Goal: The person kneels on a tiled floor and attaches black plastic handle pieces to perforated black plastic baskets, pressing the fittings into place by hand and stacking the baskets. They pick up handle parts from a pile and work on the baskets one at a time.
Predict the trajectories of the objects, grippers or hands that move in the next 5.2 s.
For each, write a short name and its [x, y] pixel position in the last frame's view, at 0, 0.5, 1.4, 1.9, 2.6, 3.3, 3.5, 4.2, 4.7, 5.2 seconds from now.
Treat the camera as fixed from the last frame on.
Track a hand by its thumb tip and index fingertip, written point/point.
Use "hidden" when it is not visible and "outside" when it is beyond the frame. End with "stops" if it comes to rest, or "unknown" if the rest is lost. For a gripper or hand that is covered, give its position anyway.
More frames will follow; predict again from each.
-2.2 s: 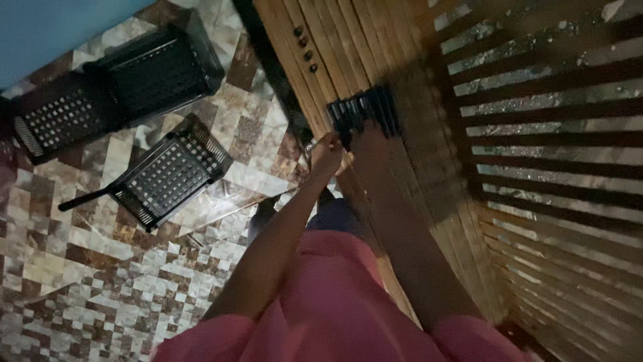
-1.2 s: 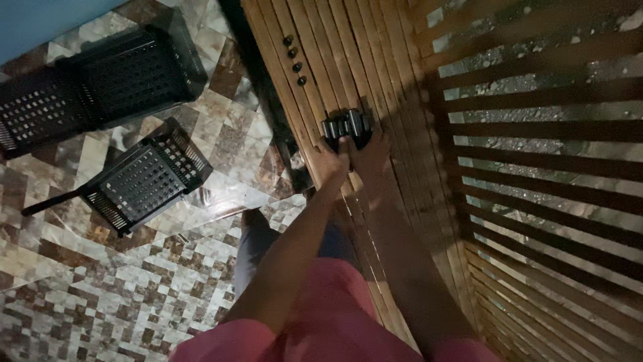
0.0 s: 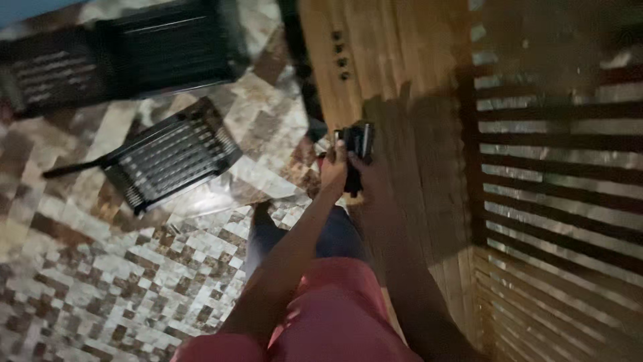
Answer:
bundle of black plastic tubes: [354, 151] [143, 209] outside outside outside outside stops
black perforated basket with corner post: [171, 157] [171, 157] [171, 157] [171, 157] [171, 157] [171, 157] [171, 157] [171, 157] [163, 169] [153, 184]
black plastic tube: hidden hidden hidden hidden outside outside outside [81, 211] [132, 146] [101, 177]
left hand: [342, 123]/[339, 125] [121, 207]/[152, 199] outside outside outside outside [9, 241]/outside [95, 208]/[93, 194] [161, 150]/[129, 122] [144, 175]/[109, 148]
right hand: [343, 138]/[337, 137] [113, 221]/[130, 207] outside outside outside outside outside [21, 214]/[32, 192] [102, 147]/[103, 126] [72, 181]/[72, 162]

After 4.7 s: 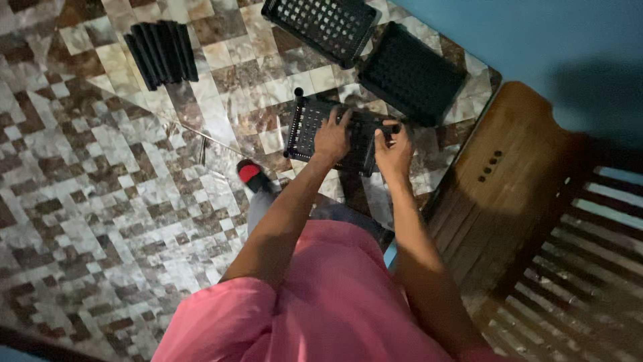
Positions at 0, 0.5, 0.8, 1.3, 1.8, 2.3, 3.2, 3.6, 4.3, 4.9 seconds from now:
black perforated basket with corner post: [334, 136] [303, 135] [271, 113] [275, 107] [253, 101] [252, 101] [247, 102] [245, 102] [239, 101] [237, 98]
black plastic tube: [389, 129] [349, 128] [321, 131] [325, 129] [293, 140] [287, 141] [286, 142] [276, 141] [279, 140] [272, 138]
left hand: [354, 128]/[356, 96] [312, 127]/[307, 91] [295, 114]/[301, 73] [299, 156]/[306, 138] [302, 138]/[290, 122] [300, 135]/[291, 122] [296, 136]/[295, 115] [293, 135]/[293, 116] [289, 142]/[288, 117] [286, 138]/[287, 116]
right hand: [371, 113]/[382, 103] [327, 114]/[335, 101] [298, 118]/[305, 108] [304, 116]/[312, 103] [277, 132]/[281, 117] [271, 135]/[270, 117] [260, 134]/[272, 123] [260, 134]/[256, 117] [258, 135]/[267, 120] [244, 128]/[263, 111]

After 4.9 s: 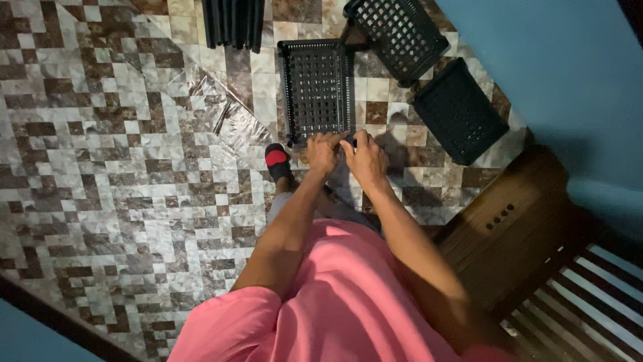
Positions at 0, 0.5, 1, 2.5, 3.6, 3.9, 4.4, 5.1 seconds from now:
black plastic tube: hidden hidden [245, 19] [304, 128] [283, 152] [271, 157] stops
left hand: [344, 143]/[352, 122] [333, 123]/[329, 119] [252, 80]/[253, 72] [309, 136]/[307, 122] [301, 146]/[303, 128] stops
right hand: [330, 125]/[352, 115] [298, 102]/[304, 83] [234, 33]/[244, 36] [297, 121]/[307, 104] [268, 146]/[283, 138] [260, 145]/[260, 130] [266, 143]/[272, 132] [264, 144]/[271, 131]

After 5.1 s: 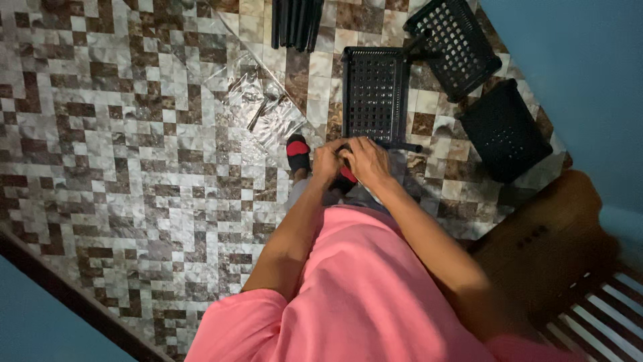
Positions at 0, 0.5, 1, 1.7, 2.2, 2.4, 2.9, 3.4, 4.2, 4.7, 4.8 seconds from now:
black perforated basket with corner post: [376, 97] [375, 94] [370, 96] [370, 96] [370, 96] [370, 96] [370, 96] [372, 104] [376, 112] stops
black plastic tube: hidden hidden [305, 12] [313, 23] [322, 25] [338, 48] [356, 84] [352, 51] [352, 45] [348, 48] [348, 49]
left hand: [352, 145]/[353, 129] [351, 146]/[353, 129] [318, 105]/[317, 95] [312, 83]/[314, 75] [309, 83]/[304, 69] [320, 84]/[321, 68] [344, 89]/[344, 75] [357, 59]/[353, 31] [352, 71]/[354, 50] stops
right hand: [330, 142]/[339, 130] [333, 147]/[340, 125] [300, 87]/[304, 76] [308, 36]/[316, 36] [309, 43]/[317, 46] [311, 51]/[320, 54] [351, 65]/[359, 58] [348, 34]/[353, 14] [347, 46]/[349, 24] [350, 57]/[331, 43] [350, 57]/[332, 39]

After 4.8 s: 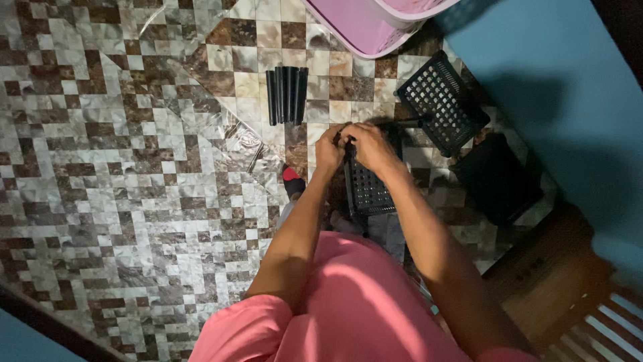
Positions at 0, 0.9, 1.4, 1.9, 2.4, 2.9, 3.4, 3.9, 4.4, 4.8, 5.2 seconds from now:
black perforated basket with corner post: [374, 170] [374, 170] [375, 171] [377, 172] [379, 172] [384, 164] [391, 172] [388, 179] stops
black perforated basket: [497, 179] [497, 179] [497, 179] [497, 179] [497, 179] [497, 179] [497, 179] [497, 179] [497, 179] [482, 192] [473, 194]
black plastic tube: [413, 213] [413, 213] [413, 213] [413, 213] [419, 216] [442, 188] [449, 185] [444, 189] [444, 189] hidden hidden
black plastic tube: hidden [365, 226] [365, 226] [362, 206] [359, 189] [389, 200] [418, 210] stops
black plastic tube: [347, 136] [353, 132] [354, 133] [361, 137] [350, 181] stops
left hand: [346, 129]/[347, 110] [346, 132]/[349, 114] [346, 131]/[351, 113] [353, 133]/[352, 114] [355, 157]/[349, 157] [356, 168]/[353, 165] [371, 172]/[376, 179] [424, 191]/[424, 201] [478, 215]/[473, 196] [459, 176]/[459, 154] [446, 174]/[442, 156]
right hand: [348, 134]/[330, 122] [332, 123]/[351, 113] [332, 119]/[348, 107] [337, 130]/[360, 101] [339, 185]/[346, 171] [355, 186]/[353, 174] [364, 182]/[366, 166] [422, 209]/[433, 193] [494, 219]/[502, 217] [506, 222]/[518, 222] [491, 227]/[504, 233]

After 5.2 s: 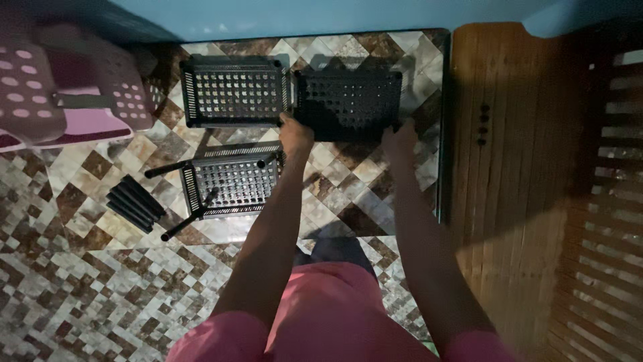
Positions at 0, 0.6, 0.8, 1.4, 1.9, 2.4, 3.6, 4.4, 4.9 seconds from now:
black perforated basket: [347, 104] [348, 111] [313, 123] [241, 160] [244, 159] [247, 160] [225, 169] [209, 175] [211, 172]
left hand: [301, 116]/[284, 106] [294, 153]/[277, 125] [237, 161]/[224, 147] [172, 186]/[173, 185] [180, 184]/[181, 180] [181, 185]/[182, 181] [268, 193]/[275, 204] [259, 203]/[262, 212] [279, 202]/[273, 201]
right hand: [388, 116]/[410, 106] [395, 139]/[406, 133] [367, 147]/[377, 141] [297, 178]/[309, 174] [292, 173]/[305, 165] [294, 173]/[301, 167] [273, 204]/[275, 195] [261, 210]/[261, 200] [268, 203]/[269, 200]

